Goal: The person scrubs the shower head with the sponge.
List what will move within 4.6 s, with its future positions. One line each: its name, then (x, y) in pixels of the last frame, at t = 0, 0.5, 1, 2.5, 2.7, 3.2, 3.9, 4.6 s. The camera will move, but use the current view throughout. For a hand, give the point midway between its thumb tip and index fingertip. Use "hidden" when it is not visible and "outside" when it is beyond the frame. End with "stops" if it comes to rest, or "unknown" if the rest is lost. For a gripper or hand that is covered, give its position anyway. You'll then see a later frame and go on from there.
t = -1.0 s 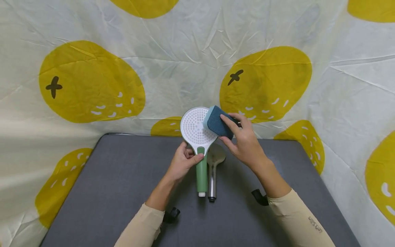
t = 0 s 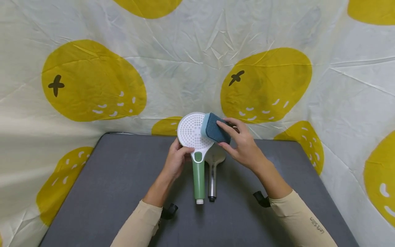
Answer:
green and white shower head: (197, 148) (193, 143) (192, 145) (199, 134) (199, 139) (195, 139) (196, 140) (191, 137)
blue sponge: (215, 128) (228, 137) (244, 142) (208, 149) (207, 161) (206, 176) (201, 155) (203, 180)
left hand: (197, 142) (190, 136) (189, 133) (195, 126) (195, 125) (191, 125) (192, 128) (187, 124)
right hand: (223, 135) (235, 142) (251, 147) (215, 154) (215, 166) (215, 178) (210, 160) (211, 182)

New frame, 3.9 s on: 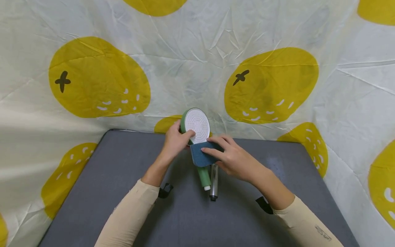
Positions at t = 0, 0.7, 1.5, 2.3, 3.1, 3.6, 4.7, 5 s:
green and white shower head: (199, 139) (194, 136) (197, 135) (192, 133) (192, 132) (189, 130) (197, 136) (195, 135)
blue sponge: (204, 154) (205, 179) (212, 132) (203, 175) (207, 150) (206, 170) (208, 157) (206, 174)
left hand: (196, 127) (191, 123) (193, 123) (186, 121) (185, 121) (180, 120) (188, 123) (188, 123)
right hand: (213, 159) (213, 181) (219, 138) (213, 179) (215, 156) (215, 173) (216, 162) (216, 176)

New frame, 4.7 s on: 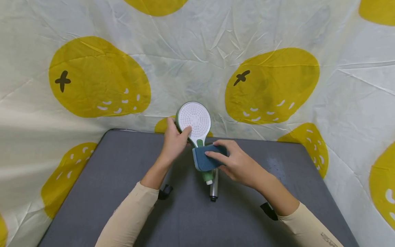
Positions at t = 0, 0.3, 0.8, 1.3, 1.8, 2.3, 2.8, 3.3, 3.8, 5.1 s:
green and white shower head: (197, 136) (195, 135) (197, 136) (190, 134) (191, 134) (193, 139) (192, 135) (188, 128) (194, 131) (193, 136)
blue sponge: (208, 158) (207, 174) (202, 157) (205, 175) (203, 171) (210, 141) (206, 151) (211, 170) (209, 144) (207, 141)
left hand: (189, 123) (189, 123) (191, 125) (181, 121) (181, 121) (187, 126) (182, 122) (176, 117) (182, 119) (182, 123)
right hand: (217, 162) (216, 176) (210, 160) (213, 178) (213, 175) (215, 146) (214, 156) (219, 172) (217, 149) (215, 146)

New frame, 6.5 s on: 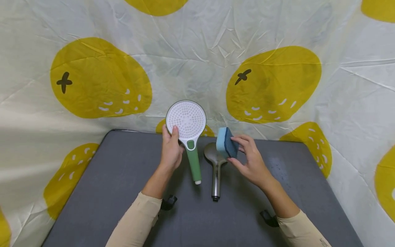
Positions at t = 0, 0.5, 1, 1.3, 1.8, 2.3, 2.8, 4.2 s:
blue sponge: (226, 143) (229, 144) (230, 145) (230, 146) (229, 146) (230, 146) (228, 152) (215, 165)
left hand: (178, 123) (187, 131) (187, 127) (188, 132) (195, 137) (199, 141) (198, 140) (198, 137)
right hand: (235, 150) (237, 151) (238, 152) (238, 152) (237, 153) (239, 153) (236, 160) (223, 170)

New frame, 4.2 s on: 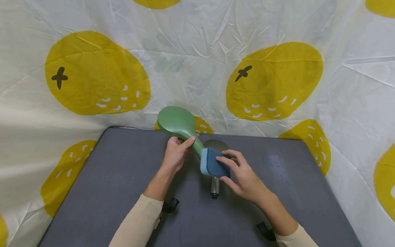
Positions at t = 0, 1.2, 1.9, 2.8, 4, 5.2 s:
green and white shower head: (186, 131) (175, 122) (172, 128) (179, 124) (184, 152) (183, 158)
blue sponge: (215, 163) (225, 149) (226, 143) (211, 156) (257, 148) (262, 153)
left hand: (197, 135) (190, 122) (187, 125) (191, 128) (188, 157) (185, 161)
right hand: (222, 169) (230, 149) (232, 144) (217, 164) (263, 151) (268, 155)

